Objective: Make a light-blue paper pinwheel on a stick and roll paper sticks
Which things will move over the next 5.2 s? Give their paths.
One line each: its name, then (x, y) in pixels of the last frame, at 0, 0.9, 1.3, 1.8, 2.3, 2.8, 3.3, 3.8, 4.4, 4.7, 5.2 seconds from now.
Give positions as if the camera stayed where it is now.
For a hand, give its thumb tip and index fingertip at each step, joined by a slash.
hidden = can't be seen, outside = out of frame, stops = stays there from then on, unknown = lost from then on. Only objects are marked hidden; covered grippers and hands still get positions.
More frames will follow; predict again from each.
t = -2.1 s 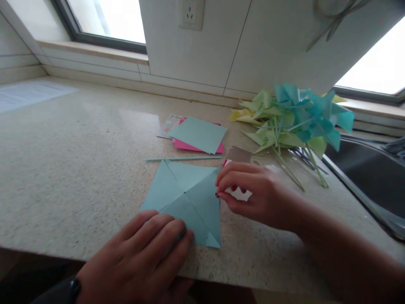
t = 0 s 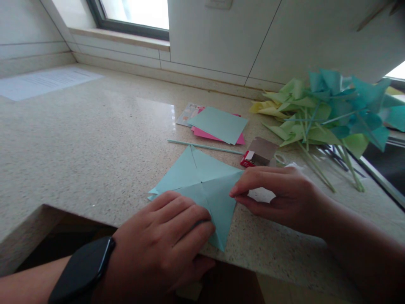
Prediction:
light-blue pinwheel paper with diagonal cuts: (202, 183) (202, 183) (202, 184) (199, 191) (198, 191) (198, 190) (198, 191) (198, 187) (199, 188) (196, 183) (195, 179)
small metal thumbtack: hidden hidden hidden hidden (230, 195) (211, 221) (206, 221) (207, 220) hidden hidden hidden
left hand: (213, 252)/(212, 235) (214, 252)/(210, 237) (208, 252)/(208, 242) (211, 254)/(206, 251) (200, 220)/(200, 222) (201, 219)/(202, 213) (202, 224)/(203, 218) (203, 224)/(206, 222) (193, 220)/(202, 223) (185, 210)/(197, 213) (187, 205)/(200, 201)
right hand: (239, 201)/(235, 198) (238, 196)/(239, 197) (240, 194)/(234, 195) (238, 191)/(231, 194) (238, 201)/(233, 202) (215, 220)/(212, 228) (210, 223)/(209, 228) (212, 219)/(218, 219) (226, 203)/(227, 205) (243, 170)/(244, 175) (253, 169)/(244, 169)

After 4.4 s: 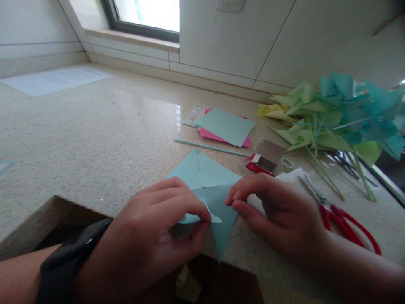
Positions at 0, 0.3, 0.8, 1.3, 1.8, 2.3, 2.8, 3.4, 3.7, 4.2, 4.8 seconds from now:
light-blue pinwheel paper with diagonal cuts: (204, 188) (201, 183) (200, 179) (202, 176) (201, 178) (213, 186) (213, 187) (215, 188) (217, 187) stops
left hand: (200, 219)/(209, 223) (192, 209)/(204, 212) (193, 204)/(207, 201) (190, 203)/(203, 204) (191, 202)/(204, 202) (200, 210)/(211, 212) (204, 214)/(214, 218) (204, 217)/(218, 223) (201, 216)/(217, 221) (202, 216)/(218, 220) (206, 215)/(215, 219)
right hand: (233, 204)/(235, 206) (251, 173)/(252, 177) (260, 172)/(252, 171) (255, 189)/(236, 184) (245, 191)/(237, 192) (240, 200)/(240, 190) (234, 205)/(224, 198) (227, 206)/(225, 198) (228, 211)/(226, 211) (226, 214)/(227, 215) (227, 217)/(227, 219)

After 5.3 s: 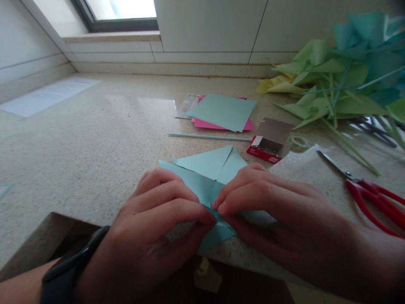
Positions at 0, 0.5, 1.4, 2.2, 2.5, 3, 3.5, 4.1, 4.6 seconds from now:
light-blue pinwheel paper with diagonal cuts: (215, 181) (216, 180) (217, 179) (219, 178) (218, 178) (215, 181) (215, 181) (215, 183) (215, 191)
left hand: (203, 217)/(212, 224) (203, 218)/(212, 223) (197, 211)/(212, 219) (199, 213)/(209, 201) (202, 214)/(211, 220) (201, 212)/(210, 221) (200, 215)/(209, 224) (198, 213)/(210, 220) (200, 216)/(206, 224)
right hand: (226, 219)/(226, 226) (228, 220)/(226, 226) (226, 218)/(224, 222) (230, 228)/(226, 232) (231, 227)/(226, 233) (261, 150)/(260, 156) (244, 162)/(250, 160) (244, 165)/(243, 152) (244, 186)/(237, 182)

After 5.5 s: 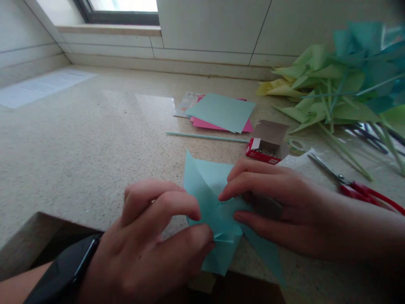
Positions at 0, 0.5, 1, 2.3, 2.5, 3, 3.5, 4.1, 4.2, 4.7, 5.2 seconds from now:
light-blue pinwheel paper with diagonal cuts: (218, 208) (218, 208) (215, 213) (213, 215) (215, 217) (218, 219) (223, 231) (228, 232) (227, 229) (224, 213) (220, 211)
small metal thumbtack: hidden hidden hidden (214, 234) (212, 236) (207, 242) (209, 249) (207, 236) (206, 234) (204, 224) hidden
left hand: (192, 230)/(206, 236) (191, 229)/(205, 234) (191, 239)/(203, 233) (203, 232)/(208, 233) (201, 234)/(207, 238) (197, 235)/(204, 244) (197, 243)/(205, 252) (194, 238)/(204, 248) (193, 234)/(204, 244) (189, 224)/(202, 230) (201, 226)/(206, 231)
right hand: (236, 214)/(221, 203) (234, 218)/(229, 216) (226, 226)/(222, 226) (228, 239)/(218, 236) (233, 220)/(219, 219) (245, 172)/(236, 174) (236, 181)/(232, 180) (245, 186)/(241, 179) (247, 182)/(240, 173) (256, 168)/(249, 164) (243, 178)/(236, 181)

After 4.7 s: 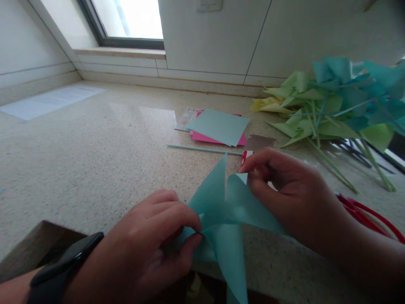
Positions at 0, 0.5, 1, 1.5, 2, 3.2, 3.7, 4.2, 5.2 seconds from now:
light-blue pinwheel paper with diagonal cuts: (219, 223) (215, 221) (215, 224) (209, 227) stops
left hand: (186, 234)/(198, 239) (197, 236)/(202, 241) (196, 251)/(205, 254) (192, 246)/(204, 248) (196, 249)/(202, 248) (203, 247)/(204, 246) (204, 246)/(205, 244) (198, 247)/(201, 251) (196, 251)/(201, 251)
right hand: (248, 180)/(242, 177) (236, 190)/(230, 193) (230, 207)/(229, 205) (225, 218)/(223, 220) (224, 219)/(223, 226) (224, 225)/(223, 232) (223, 223)/(222, 230) (228, 223)/(216, 228) (231, 240)/(217, 224)

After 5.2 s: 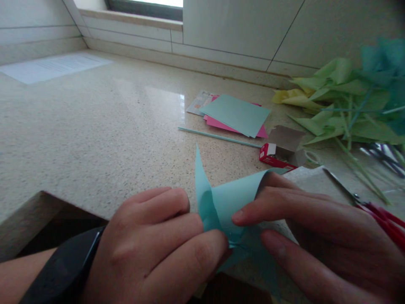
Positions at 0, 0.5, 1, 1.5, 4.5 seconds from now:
light-blue pinwheel paper with diagonal cuts: (228, 221) (226, 219) (226, 215) (234, 206) (215, 206)
left hand: (214, 247)/(219, 247) (215, 242)/(223, 241) (218, 240)/(220, 245) (219, 219)/(191, 146) (225, 214)/(218, 213)
right hand: (258, 240)/(242, 220) (249, 250)/(238, 216) (241, 240)/(233, 232) (258, 217)/(265, 212) unknown

